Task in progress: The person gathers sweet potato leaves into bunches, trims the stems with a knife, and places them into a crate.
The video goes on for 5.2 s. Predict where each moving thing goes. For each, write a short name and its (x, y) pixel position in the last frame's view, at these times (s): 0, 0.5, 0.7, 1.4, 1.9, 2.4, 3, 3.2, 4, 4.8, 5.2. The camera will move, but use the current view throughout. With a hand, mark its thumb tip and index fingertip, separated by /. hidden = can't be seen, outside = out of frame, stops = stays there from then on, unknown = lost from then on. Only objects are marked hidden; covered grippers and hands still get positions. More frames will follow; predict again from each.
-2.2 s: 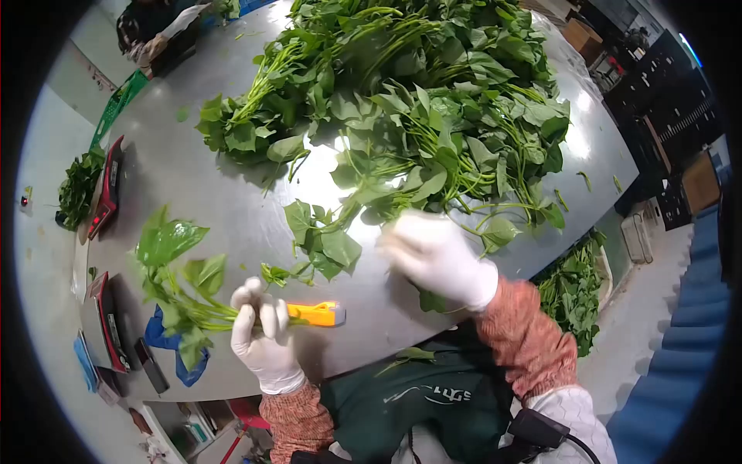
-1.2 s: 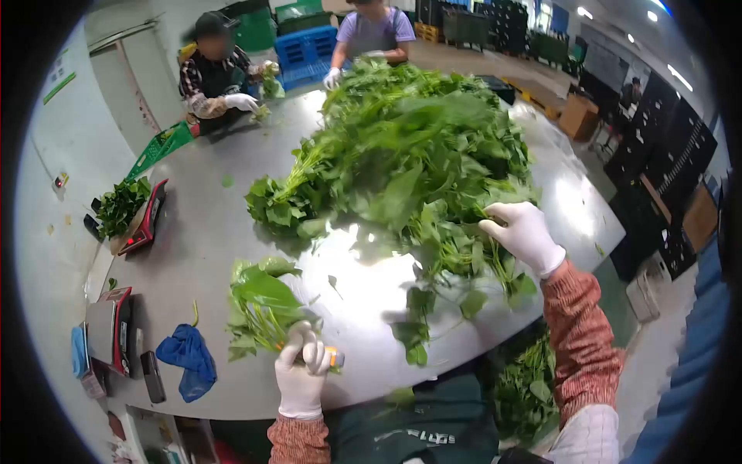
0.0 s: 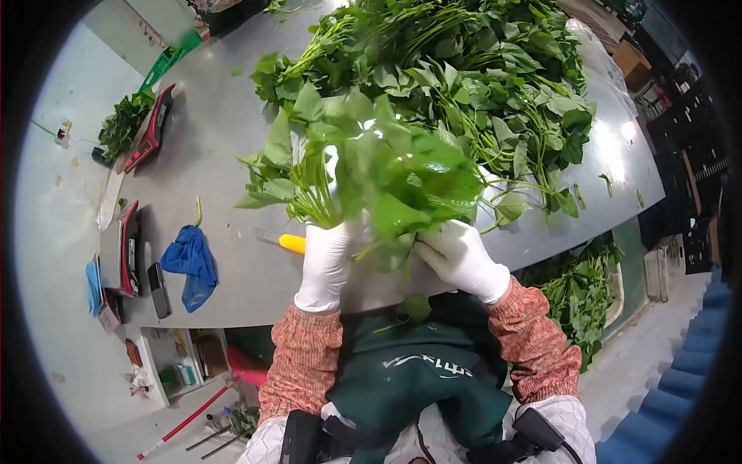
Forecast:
bunch of sweet potato leaves: (296, 174) (271, 180) (266, 180) (294, 195) (322, 178) (278, 178) (302, 167) (321, 164) (312, 167) (291, 166) (301, 182)
left hand: (363, 213)/(361, 198) (307, 201)/(301, 221) (300, 198)/(294, 214) (329, 214)/(342, 207) (348, 222)/(356, 222) (300, 226)/(307, 211) (337, 211)/(344, 200) (383, 211)/(380, 205) (358, 201)/(353, 202) (330, 195)/(331, 202) (308, 222)/(328, 228)
right hand: (422, 255)/(419, 238) (468, 181)/(463, 174) (479, 183)/(479, 182) (405, 220)/(403, 228) (406, 233)/(420, 250) (427, 225)/(440, 225) (415, 239)/(417, 229) (406, 248)/(411, 233) (424, 215)/(428, 210) (392, 247)/(391, 235) (369, 277)/(382, 277)

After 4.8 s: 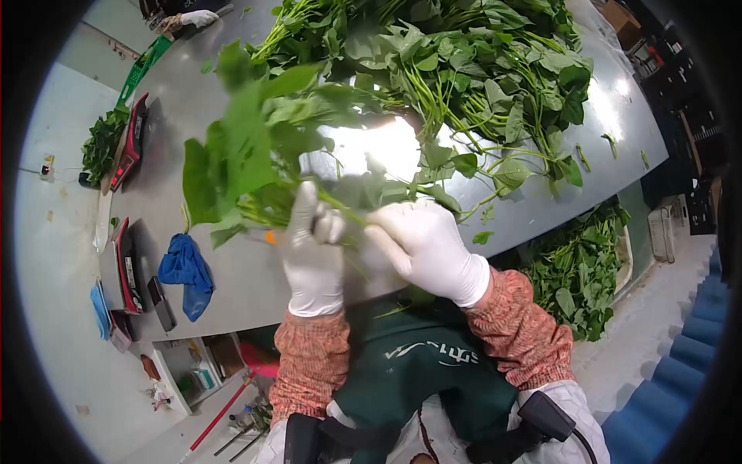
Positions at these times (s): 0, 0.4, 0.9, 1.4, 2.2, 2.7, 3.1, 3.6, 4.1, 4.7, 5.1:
bunch of sweet potato leaves: (255, 162) (267, 178) (182, 202) (219, 176) (231, 174) (259, 164) (300, 162) (318, 169) (266, 178) (322, 166) (306, 173)
handful of leafy sweet potato shoots: hidden hidden hidden (403, 80) (414, 60) (372, 127) hidden hidden hidden hidden hidden
left hand: (302, 188)/(305, 195) (282, 221)/(305, 225) (220, 228)/(222, 217) (240, 201)/(254, 185) (272, 194)/(281, 183) (319, 189)/(333, 189) (336, 192)/(332, 211) (349, 193)/(352, 204) (295, 191)/(296, 209) (363, 208)/(368, 200) (331, 191)/(336, 202)
right hand: (379, 237)/(377, 224) (356, 273)/(372, 272) (293, 213)/(281, 194) (513, 245)/(510, 221) (430, 140)/(436, 139) (415, 211)/(420, 198) (404, 251)/(416, 199) (418, 208)/(406, 203) (541, 206)/(539, 189) (388, 230)/(399, 219) (492, 190)/(478, 204)

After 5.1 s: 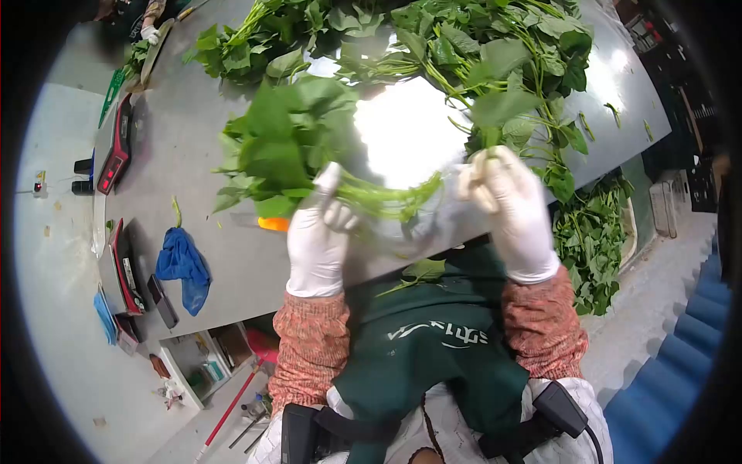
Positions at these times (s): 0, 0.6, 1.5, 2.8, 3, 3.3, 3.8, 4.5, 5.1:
bunch of sweet potato leaves: (290, 151) (268, 154) (307, 167) (220, 148) (225, 157) (236, 157) (228, 161) (246, 180) (246, 177)
handful of long leafy stems: hidden hidden hidden (447, 36) (433, 49) (412, 88) (404, 80) (339, 108) hidden
left hand: (318, 167)/(325, 180) (286, 173)/(307, 173) (351, 180)/(382, 161) (262, 172)/(273, 163) (260, 173)/(269, 167) (279, 170)/(288, 167) (273, 176)/(283, 185) (359, 190)/(348, 177) (313, 176)/(326, 176)
right hand: (497, 157)/(482, 173) (422, 205)/(427, 232) (423, 198)/(435, 187) (472, 87)/(485, 71) (466, 90)/(472, 73) (488, 113)/(482, 94) (492, 120)/(468, 136) (394, 216)/(399, 193) (457, 166)/(457, 165)

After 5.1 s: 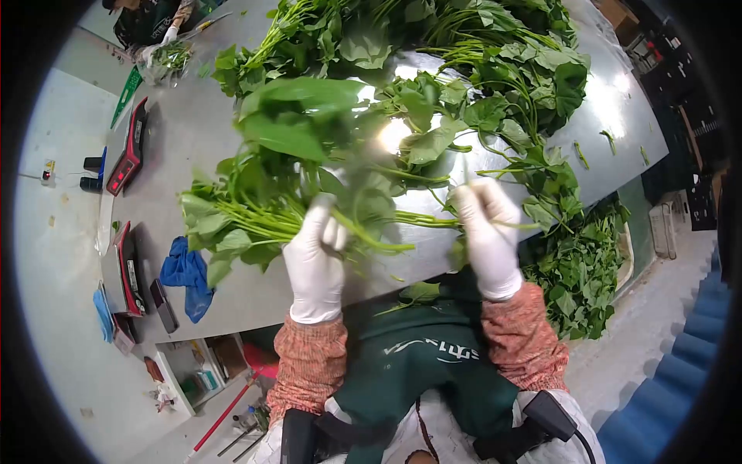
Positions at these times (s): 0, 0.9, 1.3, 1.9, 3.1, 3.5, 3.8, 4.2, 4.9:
bunch of sweet potato leaves: (261, 197) (224, 192) (244, 163) (210, 187) (305, 175) (251, 171) (234, 168) (168, 201) (287, 170)
left hand: (322, 201)/(333, 202) (260, 206)/(274, 193) (258, 214)/(268, 202) (270, 206)/(277, 215) (375, 224)/(374, 200) (293, 205)/(302, 197) (253, 215)/(265, 214) (208, 219)/(216, 221) (336, 219)/(345, 199)
right hand: (451, 197)/(451, 196) (471, 229)/(483, 209) (378, 184)/(377, 168) (435, 119)/(428, 110) (396, 249)/(409, 245) (430, 198)/(408, 184) (360, 162)/(361, 152) (381, 138)/(383, 133) (423, 205)/(424, 204)

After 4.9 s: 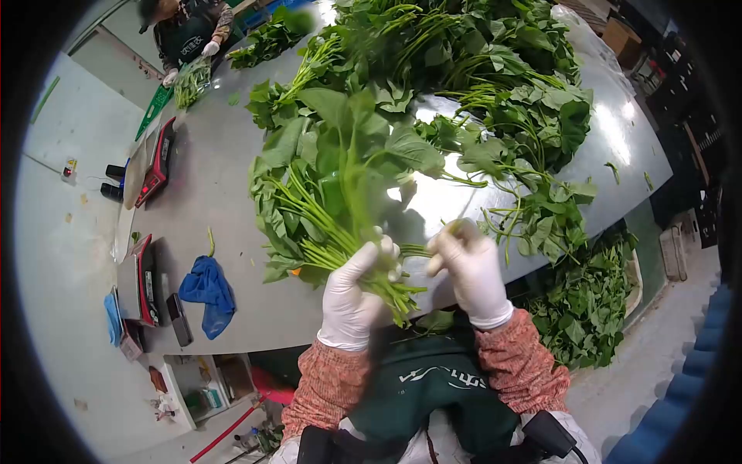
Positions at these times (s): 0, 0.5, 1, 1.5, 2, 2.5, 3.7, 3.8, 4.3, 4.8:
bunch of sweet potato leaves: (325, 203) (380, 205) (264, 219) (261, 216) (363, 206) (322, 211) (324, 206) (363, 194) (393, 191) (374, 185)
thin leafy sweet potato sprig: (394, 246) (394, 246) (394, 246) (412, 201) (408, 197) hidden hidden hidden hidden hidden
left hand: (367, 248)/(374, 231) (402, 268)/(413, 249) (330, 238)/(329, 228) (319, 240)/(314, 234) (400, 254)/(401, 238) (363, 240)/(369, 232) (393, 237)/(407, 243) (411, 246)/(421, 253) (435, 255)/(442, 255) (429, 245)/(426, 236)
right hand: (441, 238)/(442, 237) (414, 258)/(409, 248) (554, 213)/(520, 201) (453, 245)/(459, 241) (418, 253)/(415, 263) (500, 222)/(483, 216) (453, 244)/(452, 230) (429, 250)/(433, 247) (434, 223)/(439, 249) (469, 210)/(470, 212)

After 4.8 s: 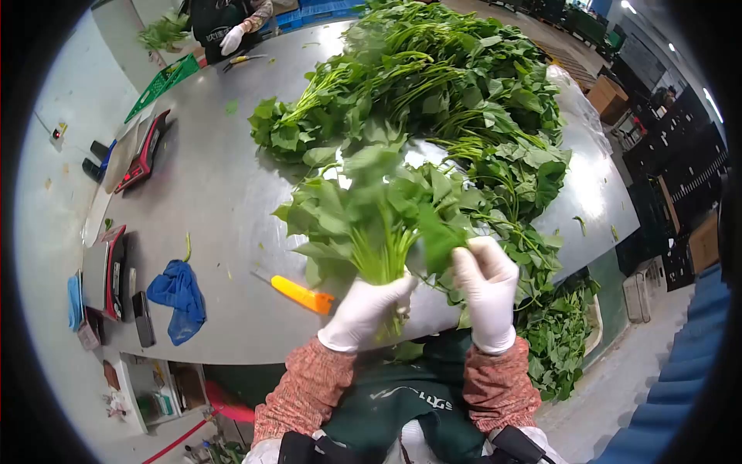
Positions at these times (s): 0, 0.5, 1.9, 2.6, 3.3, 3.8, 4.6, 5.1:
bunch of sweet potato leaves: (371, 220) (289, 219) (246, 192) (205, 178) (191, 198) (207, 191) (322, 190) (320, 187)
left hand: (415, 279)/(411, 271) (347, 237)/(354, 250) (269, 224)/(280, 235) (231, 201)/(240, 209) (217, 211)/(225, 217) (235, 212)/(246, 219) (369, 236)/(370, 226) (361, 236)/(364, 227)
right hand: (455, 252)/(456, 254) (445, 297)/(444, 303) (477, 214)/(479, 188) (405, 70)/(366, 42) (469, 57)/(446, 25) (466, 193)/(458, 177) (380, 239)/(385, 260) (378, 263)/(391, 257)

